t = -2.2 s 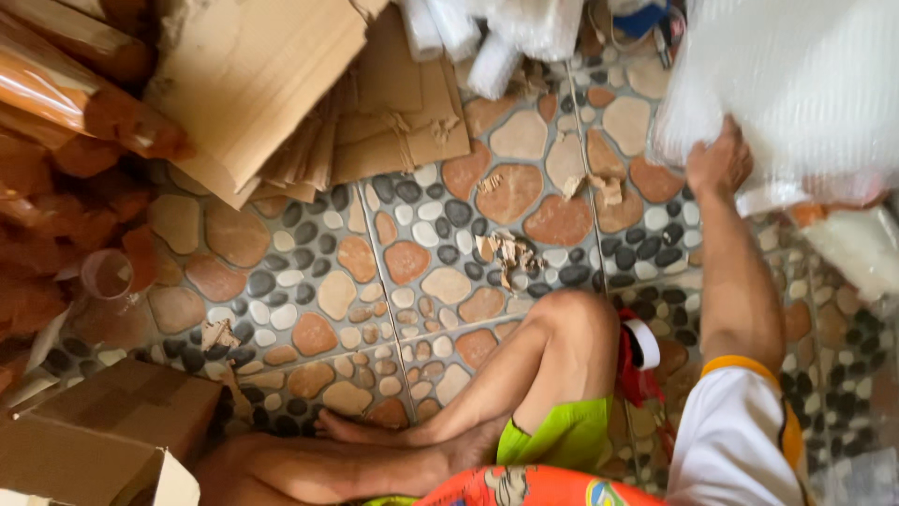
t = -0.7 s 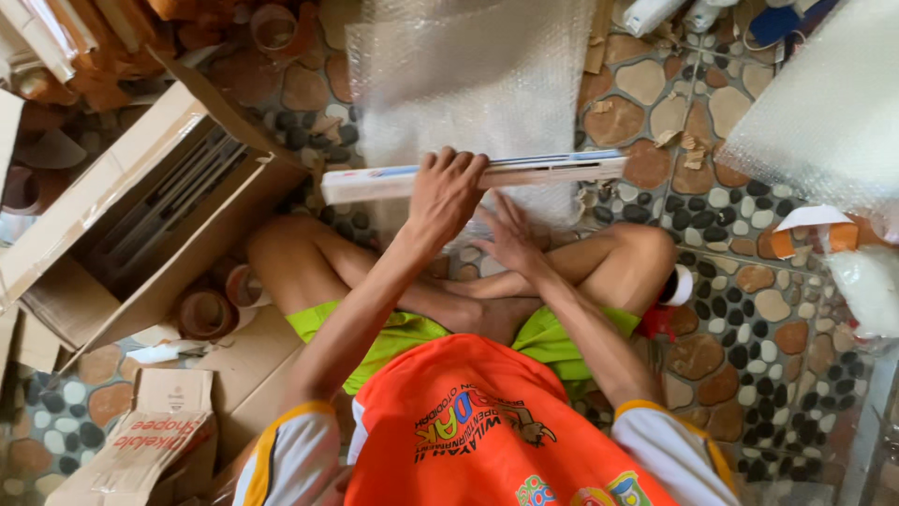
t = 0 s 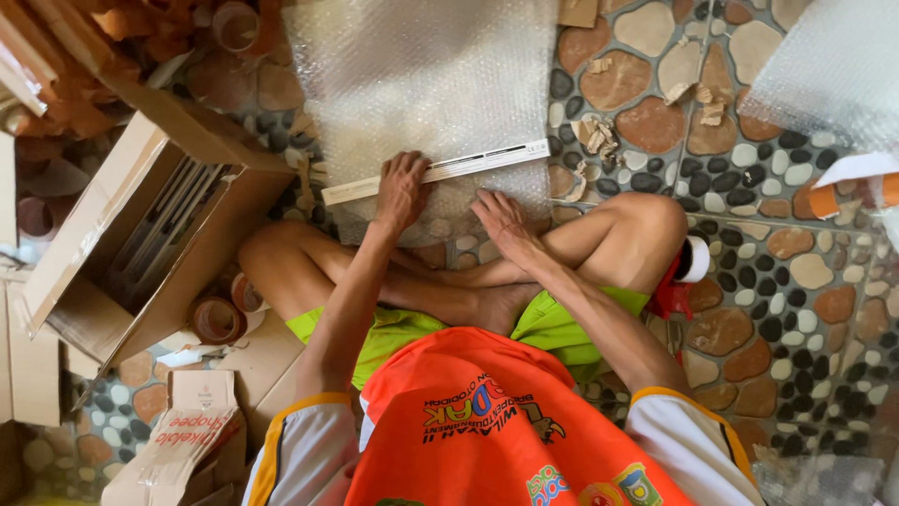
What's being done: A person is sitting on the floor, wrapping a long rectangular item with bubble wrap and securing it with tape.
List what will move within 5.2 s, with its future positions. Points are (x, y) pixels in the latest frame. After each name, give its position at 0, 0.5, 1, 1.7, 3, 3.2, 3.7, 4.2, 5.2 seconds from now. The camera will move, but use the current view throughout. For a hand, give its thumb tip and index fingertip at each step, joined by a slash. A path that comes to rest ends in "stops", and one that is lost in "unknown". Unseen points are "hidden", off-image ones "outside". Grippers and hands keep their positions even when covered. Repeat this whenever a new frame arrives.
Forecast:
bubble wrap sheet: (428, 112) (429, 117) (422, 104) (427, 86) (450, 105) (453, 101) (452, 110) (453, 109) (441, 96)
long narrow white box: (435, 171) (435, 175) (435, 170) (439, 169) (452, 198) (452, 192) (449, 202) (446, 194) (436, 132)
left hand: (441, 191)/(438, 165) (443, 186)/(440, 160) (462, 226)/(439, 177) (371, 154)/(363, 143) (461, 216)/(434, 197) (461, 204)/(432, 192) (463, 207)/(431, 195) (458, 187)/(426, 187) (443, 108)/(421, 103)
right hand: (482, 225)/(469, 214) (487, 229)/(468, 215) (483, 198)/(470, 187) (501, 175)/(487, 155) (496, 222)/(518, 187) (494, 214)/(519, 184) (508, 221)/(506, 187) (508, 213)/(532, 185) (565, 113)/(591, 124)

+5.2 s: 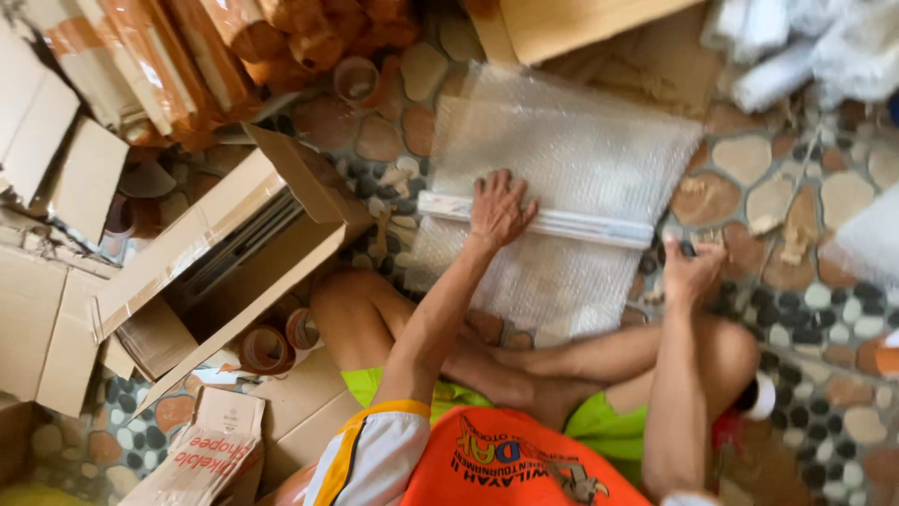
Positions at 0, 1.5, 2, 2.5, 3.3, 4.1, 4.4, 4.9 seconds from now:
bubble wrap sheet: (548, 190) (527, 297) (508, 336) (562, 299) (568, 342) (461, 283) (488, 292) (547, 330)
long narrow white box: (534, 221) (527, 297) (508, 336) (562, 299) (568, 342) (461, 283) (488, 292) (547, 330)
left hand: (548, 202)/(526, 191) (511, 380)/(493, 332) (537, 393)/(529, 371) (574, 369)/(558, 325) (575, 394)/(574, 358) (497, 328)/(487, 304) (517, 347)/(496, 319) (562, 393)/(552, 363)

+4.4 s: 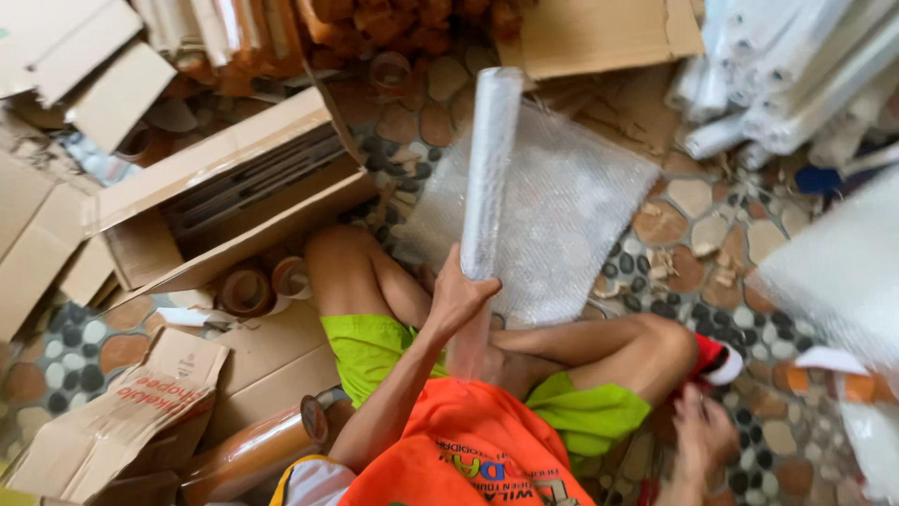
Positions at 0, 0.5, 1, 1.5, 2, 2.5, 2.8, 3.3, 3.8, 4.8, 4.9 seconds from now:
bubble wrap sheet: (482, 225) (525, 267) (468, 204) (483, 195) (500, 190) (542, 232) (750, 181) outside (816, 29) hidden hidden
long narrow white box: (482, 225) (525, 267) (468, 204) (483, 195) (500, 190) (542, 232) (750, 181) outside (816, 29) hidden hidden
bubble wrap sheet: (541, 211) (541, 211) (541, 211) (541, 211) (541, 211) (541, 211) (541, 211) (541, 211) (541, 211) (563, 215) (550, 206)
left hand: (496, 289)/(479, 269) (529, 338)/(521, 317) (497, 250)/(487, 239) (509, 254)/(490, 241) (526, 256)/(500, 239) (542, 287)/(532, 257) (526, 272)/(501, 222) (529, 254)/(504, 212) (531, 254)/(502, 216) (285, 231)/(253, 182) (282, 225)/(243, 180)
right hand: (687, 393)/(686, 398) (545, 314)/(567, 297) (685, 399)/(706, 396) (690, 411)/(690, 419) (549, 336)/(561, 333) (494, 354)/(526, 325) (653, 278)/(703, 277) (794, 41)/(839, 36) (523, 295)/(533, 259) (523, 254)/(558, 242) (503, 240)/(538, 233)

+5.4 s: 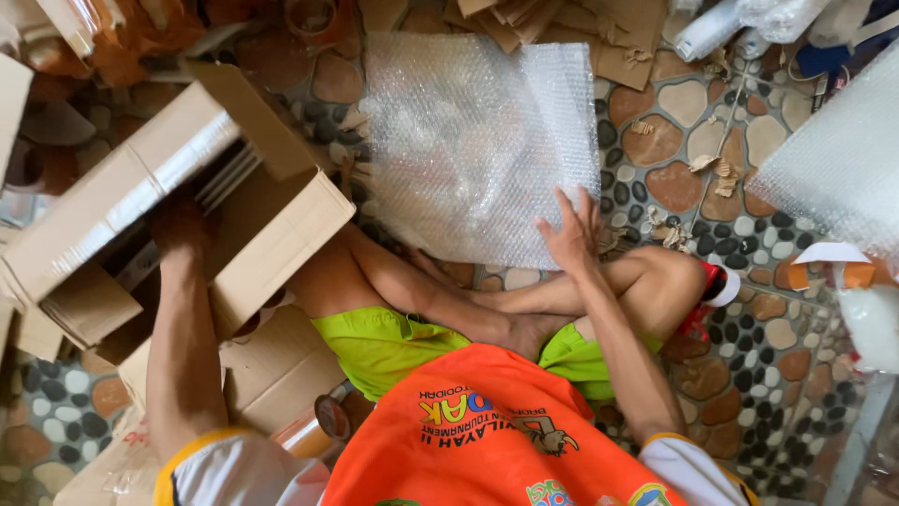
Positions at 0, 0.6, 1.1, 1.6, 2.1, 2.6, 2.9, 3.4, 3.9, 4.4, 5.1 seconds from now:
bubble wrap sheet: (485, 148) (506, 148) (506, 148) (506, 148) (512, 144) (511, 139) (516, 133) (502, 153) (498, 151) (502, 119) (480, 101)
long narrow white and blue box: hidden (469, 256) (514, 209) (515, 211) (519, 213) (515, 212) (518, 206) (505, 218) (507, 209) (507, 144) (489, 95)
left hand: (227, 218)/(185, 194) (431, 284)/(425, 260) (515, 231)/(517, 210) (523, 231)/(524, 206) (505, 210)/(498, 202) (420, 200)/(416, 184) (479, 223)/(473, 196) (506, 235)/(481, 215) (510, 209)/(474, 205) (507, 164)/(497, 136) (495, 104)/(510, 86)
right hand: (535, 225)/(554, 193) (547, 252)/(561, 231) (534, 266)/(537, 266) (536, 260)/(536, 261) (545, 197)/(547, 190) (553, 231)/(555, 208) (553, 232)/(557, 207) (553, 243)/(574, 221) (561, 207)/(598, 194) (506, 136)/(520, 109) (520, 140)/(527, 117)

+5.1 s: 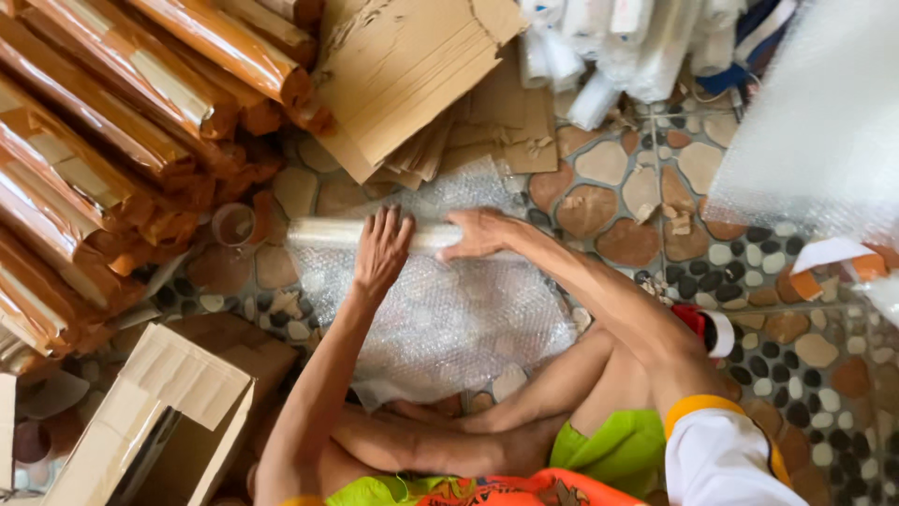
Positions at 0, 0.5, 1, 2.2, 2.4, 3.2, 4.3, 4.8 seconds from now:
bubble wrap sheet: (400, 235) (454, 338) (474, 386) (481, 418) (384, 386) (364, 360) (416, 342) (502, 301)
long narrow white and blue box: (400, 235) (453, 333) (472, 376) (481, 405) (386, 379) (365, 356) (417, 334) (499, 292)
left hand: (411, 237)/(415, 220) (442, 404)/(424, 364) (494, 436)/(482, 423) (495, 469)/(490, 436) (420, 430)/(427, 381) (403, 385)/(404, 366) (426, 383)/(411, 324) (477, 352)/(426, 279)
right hand: (440, 267)/(447, 234) (738, 310)/(747, 298) (705, 374)/(707, 371) (542, 354)/(561, 315) (718, 359)/(736, 353) (694, 396)/(703, 407) (483, 464)/(503, 399) (550, 428)/(570, 376)

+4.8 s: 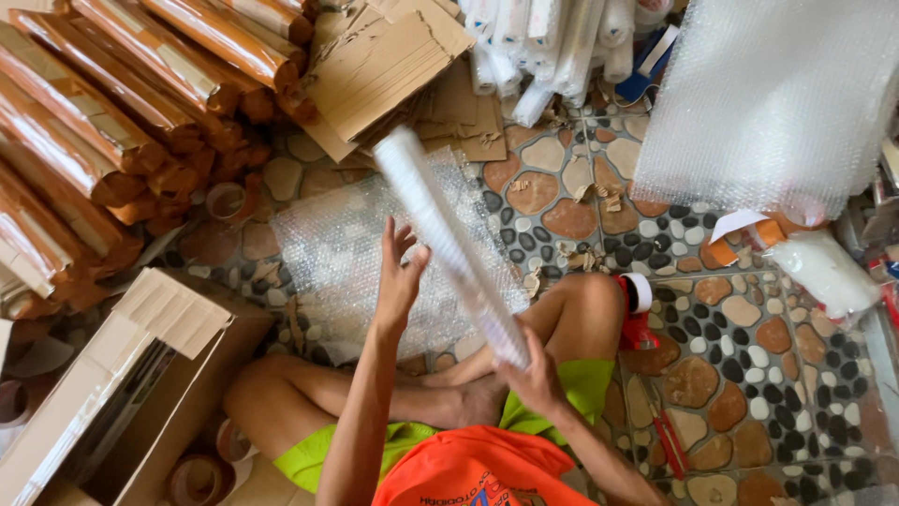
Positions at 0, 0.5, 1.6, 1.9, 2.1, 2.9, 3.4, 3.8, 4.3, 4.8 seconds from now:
bubble wrap sheet: (452, 250) (588, 8) hidden hidden hidden hidden hidden hidden hidden hidden
long narrow white and blue box: (452, 250) (588, 8) hidden hidden hidden hidden hidden hidden hidden hidden
bubble wrap sheet: (393, 260) (393, 260) (405, 275) (404, 255) (407, 246) (428, 245) (424, 246) (416, 244) stops
long narrow white box: hidden hidden hidden hidden hidden (32, 414) (213, 284) (376, 286) (418, 292) (428, 295)
long open cardboard carton: (133, 394) (133, 394) (144, 412) (147, 399) (145, 404) (150, 458) (109, 455) stops
right hand: (498, 367)/(516, 324) (567, 59)/(631, 23) (454, 364)/(438, 320) (471, 310)/(455, 290) (514, 273)/(510, 250) (466, 326)/(434, 301) (470, 339)/(463, 321) (492, 333)/(468, 309) (486, 326)/(481, 326) (483, 320)/(482, 319)

